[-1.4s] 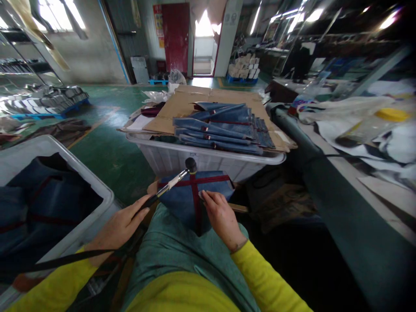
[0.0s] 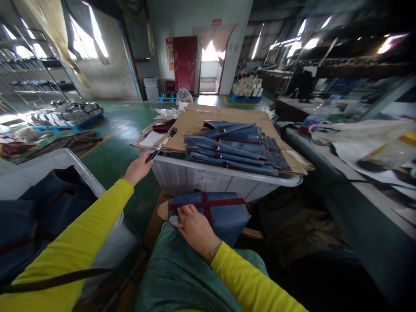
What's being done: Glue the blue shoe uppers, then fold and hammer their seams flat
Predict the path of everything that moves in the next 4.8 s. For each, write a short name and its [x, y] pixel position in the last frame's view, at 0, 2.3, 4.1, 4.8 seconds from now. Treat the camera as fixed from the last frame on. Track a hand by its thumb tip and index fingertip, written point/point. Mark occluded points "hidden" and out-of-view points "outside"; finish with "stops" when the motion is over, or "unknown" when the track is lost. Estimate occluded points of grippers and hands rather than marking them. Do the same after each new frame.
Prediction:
blue shoe upper with red seams: [208, 213] hidden hidden [75, 215]
blue shoe upper with red seams: [220, 143] [217, 145] [187, 124] [205, 205]
small white stick tool: [176, 222] [241, 157] hidden [244, 164]
left hand: [152, 160]/[151, 154] [174, 160]/[175, 150] [116, 133]/[117, 125] [171, 231]/[173, 219]
right hand: [178, 223]/[177, 210] [242, 159]/[243, 164] unknown

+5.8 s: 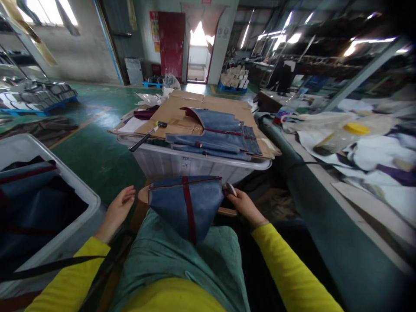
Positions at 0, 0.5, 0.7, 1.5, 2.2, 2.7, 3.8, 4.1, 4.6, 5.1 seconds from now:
blue shoe upper with red seams: [188, 205] [191, 208] [192, 209] [189, 192] [189, 196] stops
small white stick tool: [232, 190] [231, 194] [229, 186] [232, 197] [229, 185] [230, 190] [231, 190] [224, 186] [206, 189] [191, 189]
left hand: [137, 196]/[136, 187] [194, 191]/[202, 183] [203, 191]/[210, 183] [205, 202]/[215, 190] [203, 198]/[208, 188] [201, 194]/[203, 192] [224, 198]/[223, 189] [218, 199]/[219, 189] [201, 197]/[204, 190] [182, 207]/[186, 192]
right hand: [226, 190]/[223, 191] [227, 195]/[222, 188] [223, 189]/[220, 189] [226, 197]/[226, 199] [226, 191]/[221, 188] [226, 195]/[220, 187] [228, 194]/[230, 182] [228, 195]/[222, 184] [212, 199]/[204, 187] [195, 198]/[190, 187]

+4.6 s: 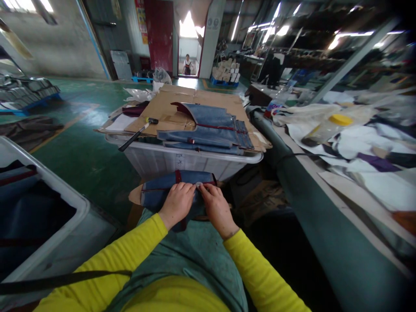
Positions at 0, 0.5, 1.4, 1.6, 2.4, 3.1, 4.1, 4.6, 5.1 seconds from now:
small white stick tool: [200, 186] [185, 187] [181, 190] [181, 190] [181, 189] [179, 186] [207, 185] [167, 189] [139, 194]
left hand: [194, 194]/[198, 187] [176, 205]/[179, 190] [170, 205]/[172, 193] [167, 199]/[169, 194] [170, 196]/[172, 191] [174, 197]/[180, 191] [174, 199]/[178, 191] [160, 201]/[166, 190] [135, 202]/[139, 195]
right hand: [206, 196]/[197, 184] [188, 196]/[183, 185] [188, 195]/[180, 191] [187, 194]/[180, 189] [185, 192]/[179, 189] [183, 191]/[178, 186] [210, 192]/[205, 183] [174, 197]/[167, 187] [147, 200]/[140, 191]

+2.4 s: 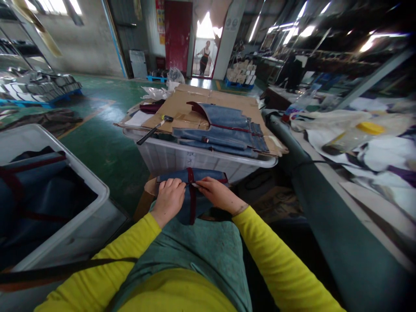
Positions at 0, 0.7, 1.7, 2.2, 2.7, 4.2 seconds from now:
black-handled hammer: [154, 130] [154, 130] [154, 130] [154, 130] [154, 130] [169, 185]
small white stick tool: [195, 185] [193, 182] [221, 183] [181, 183] [155, 185] [198, 195]
left hand: [184, 190]/[186, 186] [187, 192]/[193, 186] [188, 193]/[192, 186] [175, 193]/[180, 184] [151, 192]/[155, 186] [153, 209]/[154, 213]
right hand: [199, 188]/[193, 185] [197, 187]/[191, 182] [223, 190]/[218, 181] [187, 191]/[181, 181] [163, 192]/[156, 182] [203, 203]/[198, 191]

